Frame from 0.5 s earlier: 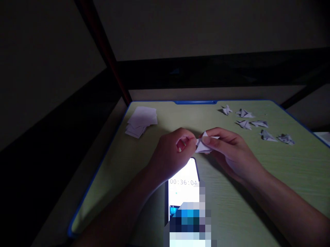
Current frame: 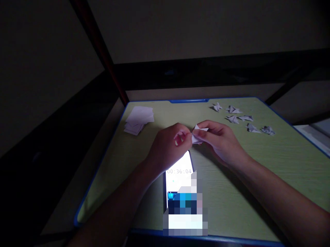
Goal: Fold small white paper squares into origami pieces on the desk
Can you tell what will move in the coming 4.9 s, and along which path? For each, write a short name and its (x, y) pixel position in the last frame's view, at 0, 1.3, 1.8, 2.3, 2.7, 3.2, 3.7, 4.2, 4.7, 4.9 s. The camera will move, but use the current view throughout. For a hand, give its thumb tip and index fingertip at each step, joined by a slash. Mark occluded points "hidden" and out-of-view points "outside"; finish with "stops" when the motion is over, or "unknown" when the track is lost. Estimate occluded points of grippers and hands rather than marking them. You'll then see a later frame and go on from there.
left hand: (188, 136)/(188, 137) (186, 138)/(185, 142) (184, 139)/(184, 142) (184, 138)/(184, 141) (184, 138)/(185, 140) (185, 138)/(185, 143) (190, 137)/(187, 139) (187, 139)/(187, 142) (187, 138)/(185, 142) (188, 138)/(184, 142)

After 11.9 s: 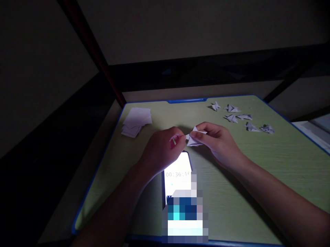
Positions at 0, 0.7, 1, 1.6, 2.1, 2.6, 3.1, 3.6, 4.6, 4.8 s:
folded white origami paper: (193, 138) (192, 137) (193, 137) (191, 138) (190, 142) (189, 142) (191, 145) (192, 145) (191, 147) (191, 148)
left hand: (183, 139)/(183, 143) (189, 140)/(188, 139) (189, 140)/(189, 140) (189, 139)/(188, 140) (189, 140)/(189, 146) (188, 142)/(187, 150) (189, 144)/(188, 150) (189, 144)/(188, 150) (192, 141)/(192, 148) (192, 141)/(191, 147)

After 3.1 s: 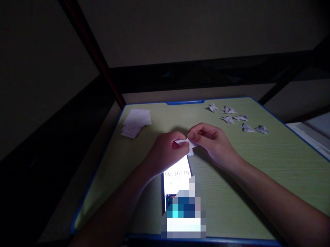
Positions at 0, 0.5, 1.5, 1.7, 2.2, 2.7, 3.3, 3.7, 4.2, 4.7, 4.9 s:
folded white origami paper: (189, 145) (190, 145) (190, 146) (190, 148) (189, 148) (189, 148) (187, 144) (185, 141) stops
left hand: (188, 144)/(187, 150) (187, 145)/(187, 150) (191, 141)/(190, 148) (191, 141)/(190, 147) (190, 141)/(189, 147) (190, 141)/(188, 147) (186, 138)/(185, 144) (185, 136)/(184, 140) (183, 136)/(183, 139) stops
right hand: (189, 136)/(191, 137) (190, 134)/(191, 137) (190, 136)/(188, 133) (190, 137)/(189, 133) (189, 137)/(189, 134) (189, 137)/(188, 134) (189, 136)/(186, 130) (187, 136)/(186, 140) stops

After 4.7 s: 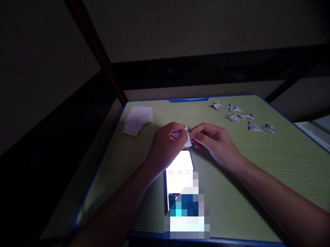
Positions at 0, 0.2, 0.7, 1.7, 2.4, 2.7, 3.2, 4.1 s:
folded white origami paper: (187, 138) (187, 138) (188, 139) (190, 135) (193, 134) (193, 135) (194, 135) (192, 133)
right hand: (191, 135)/(192, 139) (189, 138)/(190, 140) (187, 141)/(190, 139) (192, 135)/(193, 136) (195, 131)/(195, 133) (193, 132)/(193, 136) (194, 131)/(195, 135) (191, 131)/(192, 132)

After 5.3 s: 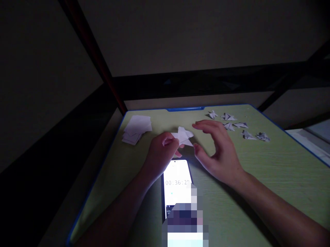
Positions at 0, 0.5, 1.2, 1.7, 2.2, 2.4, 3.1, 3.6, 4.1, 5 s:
folded white origami paper: (183, 137) (188, 137) (189, 140) (189, 142) (189, 142) (190, 141) stops
left hand: (179, 142)/(180, 147) (185, 145)/(183, 148) (188, 147)/(185, 153) (187, 147)/(184, 155) (187, 147)/(184, 153) (187, 147)/(184, 154) (185, 145)/(180, 155) (185, 145)/(183, 147) (185, 144)/(183, 148) (188, 144)/(185, 149)
right hand: (193, 146)/(191, 129) (188, 144)/(190, 145) (192, 137)/(191, 140) (191, 138)/(192, 143) (191, 138)/(191, 143) (189, 141)/(191, 143) (188, 145)/(190, 146) (188, 145)/(189, 144) (189, 145)/(190, 145) (191, 141)/(192, 144)

